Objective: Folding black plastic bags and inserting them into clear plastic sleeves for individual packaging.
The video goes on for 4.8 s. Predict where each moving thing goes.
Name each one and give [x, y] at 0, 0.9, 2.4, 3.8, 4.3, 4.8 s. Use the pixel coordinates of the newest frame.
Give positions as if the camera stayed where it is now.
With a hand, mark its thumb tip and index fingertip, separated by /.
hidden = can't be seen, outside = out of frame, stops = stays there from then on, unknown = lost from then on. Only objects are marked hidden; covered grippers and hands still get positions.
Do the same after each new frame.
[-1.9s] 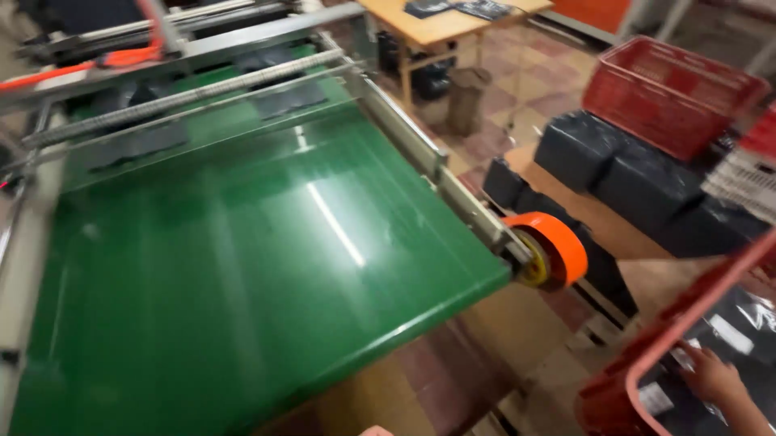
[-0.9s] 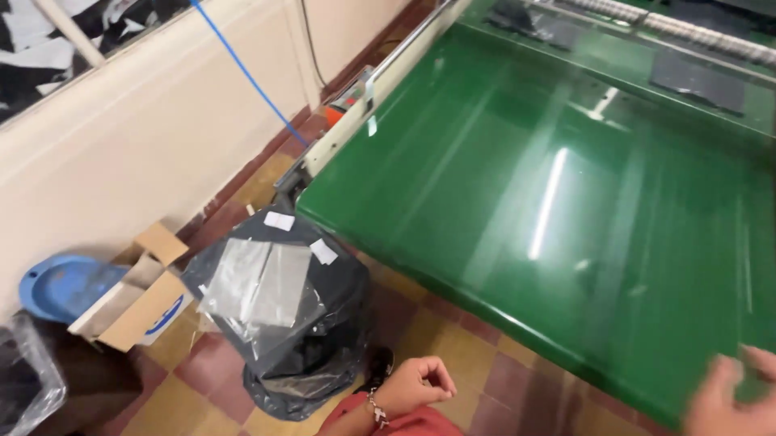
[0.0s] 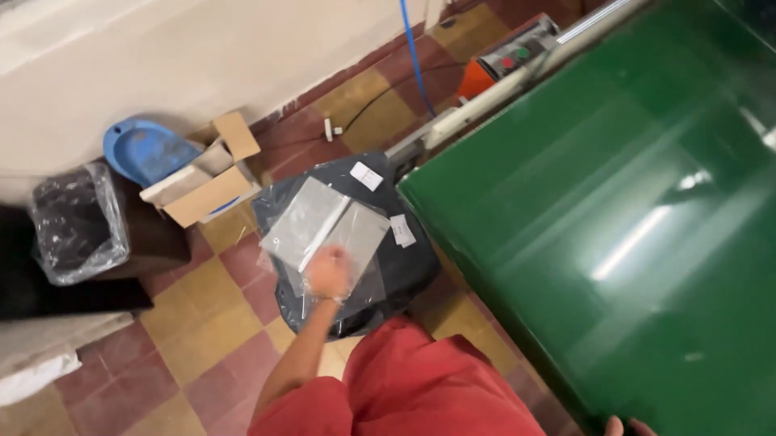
left hand: [345, 254]/[339, 255] [275, 242]/[271, 236] [278, 240]/[279, 240] [275, 236]/[276, 239] [276, 245]/[276, 247] [272, 268]/[273, 265]
right hand: [603, 411]/[625, 411] [331, 248]/[322, 233] [288, 234]/[285, 231] [281, 230]/[284, 229] [281, 236]/[287, 233] [276, 235]/[283, 231]

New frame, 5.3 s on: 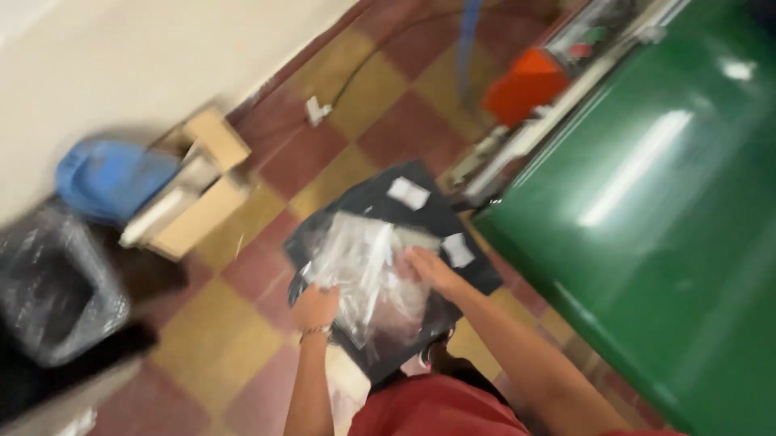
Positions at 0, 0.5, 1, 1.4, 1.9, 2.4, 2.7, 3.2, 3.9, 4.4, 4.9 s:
right hand: [406, 251]/[398, 266] [551, 392]/[539, 391] outside outside outside outside outside outside outside outside outside

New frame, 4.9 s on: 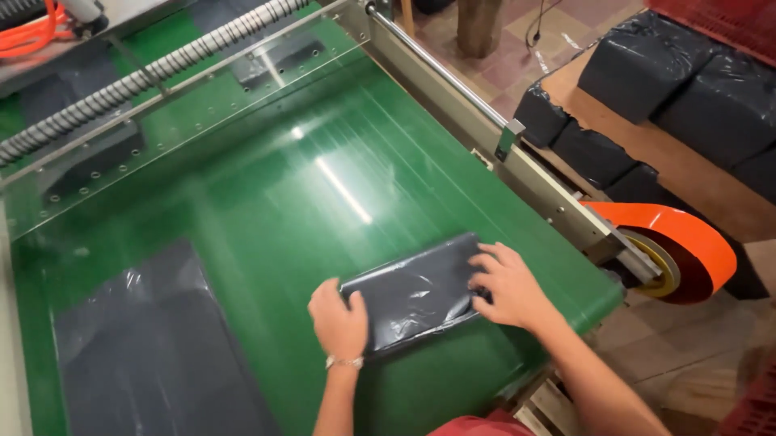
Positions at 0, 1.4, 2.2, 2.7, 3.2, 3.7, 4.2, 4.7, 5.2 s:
stack of black plastic bags: [415, 297] [460, 325] [453, 333] stops
stack of black plastic bags: [152, 357] [152, 357] outside outside outside outside outside outside outside
left hand: [356, 293]/[343, 279] [419, 333]/[409, 339] outside outside outside outside outside outside outside
right hand: [470, 296]/[462, 283] [488, 330]/[483, 322] outside outside outside outside outside outside outside

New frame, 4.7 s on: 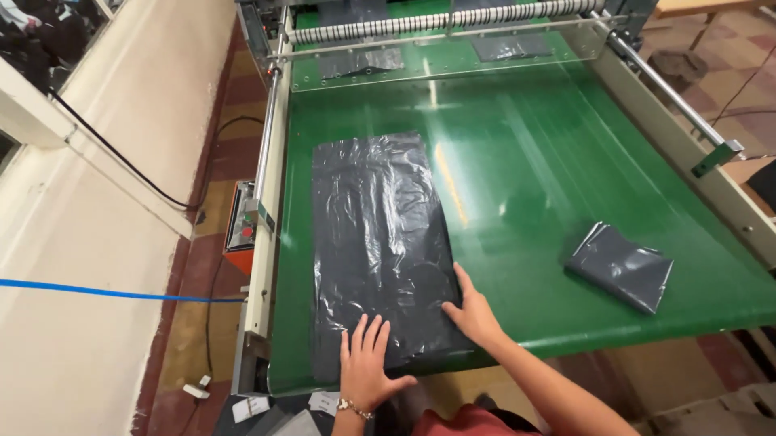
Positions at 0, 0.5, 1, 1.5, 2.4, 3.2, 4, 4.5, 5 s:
stack of black plastic bags: [382, 254] [432, 285] [426, 250] [422, 243] [425, 235] [424, 254] [432, 256] [429, 265] [438, 269]
left hand: [416, 373]/[386, 323] [392, 401]/[394, 387] [368, 212]/[356, 209] [358, 204]/[352, 206] [345, 236]/[394, 234] [357, 247]/[382, 256] [369, 251]/[353, 246] [428, 266]/[402, 239] [417, 319]/[410, 322]
right hand: [445, 307]/[456, 265] [549, 319]/[520, 342] [499, 178]/[467, 208] [450, 181]/[452, 168] [481, 218]/[472, 216] [421, 198]/[419, 182] [468, 248]/[465, 247] [429, 258]/[438, 223] [436, 322]/[424, 284]

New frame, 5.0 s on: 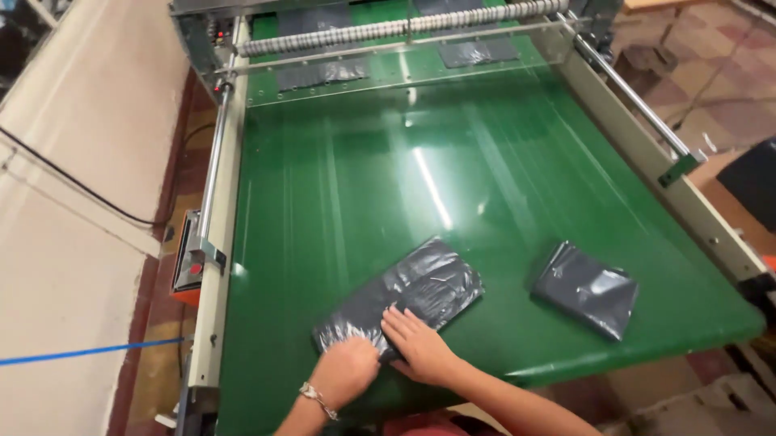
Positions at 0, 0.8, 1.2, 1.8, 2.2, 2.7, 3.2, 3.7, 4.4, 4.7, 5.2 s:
stack of black plastic bags: [586, 289] [586, 289] [586, 289] [586, 289] [586, 289] [578, 288] [560, 301] [521, 302] [434, 303] [437, 309] [410, 354]
stack of black plastic bags: [400, 303] [433, 304] [436, 309] [426, 309] [431, 308] [432, 307] [422, 305] [422, 305] [428, 320] [437, 323] [422, 358]
left hand: [377, 363]/[370, 367] [397, 295]/[389, 305] [413, 284]/[404, 275] [410, 278]/[411, 263] [423, 265]/[411, 270] [428, 265]/[403, 269] [539, 283]/[529, 263] [501, 259]/[483, 252] [422, 273]/[391, 276] [426, 276]/[401, 273] [337, 429]/[333, 432]
right hand: [398, 363]/[383, 323] [471, 304]/[465, 310] [549, 272]/[554, 253] [447, 284]/[446, 267] [467, 279]/[471, 275] [582, 291]/[610, 268] [566, 299]/[580, 281] [528, 298]/[519, 285] [439, 291]/[434, 272] [437, 302]/[430, 266] [416, 338]/[411, 325]

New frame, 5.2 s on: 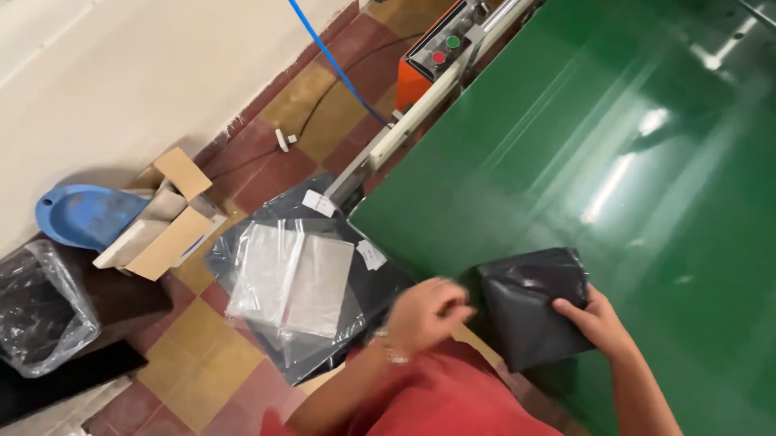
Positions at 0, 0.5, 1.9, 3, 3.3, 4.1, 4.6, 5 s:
stack of black plastic bags: [536, 306] [545, 308] [546, 299] [502, 333] [580, 392] [647, 411] [678, 417] [645, 382]
stack of black plastic bags: [531, 315] [541, 315] [526, 296] [505, 336] [566, 391] [602, 395] [625, 396] [596, 364]
clear plastic sleeve: [289, 281] [289, 281] [289, 281] [270, 271] [539, 204] [612, 255] [601, 254] [621, 255]
small white paper label: [371, 254] [374, 253] [576, 301] [507, 334] [608, 402] [702, 435] outside [699, 403]
left hand: [469, 306]/[460, 302] [374, 262]/[377, 255] [581, 346]/[576, 329] [303, 252]/[310, 251] [542, 252]/[537, 256] [607, 318]/[598, 312] [605, 305]/[598, 300] [639, 327]/[639, 302]
right hand: [559, 303]/[560, 288] [564, 301]/[573, 297] [562, 291]/[563, 288] [525, 329]/[532, 317] [605, 398]/[612, 385] [667, 419]/[661, 405] [682, 410]/[684, 411] [658, 379]/[663, 377]

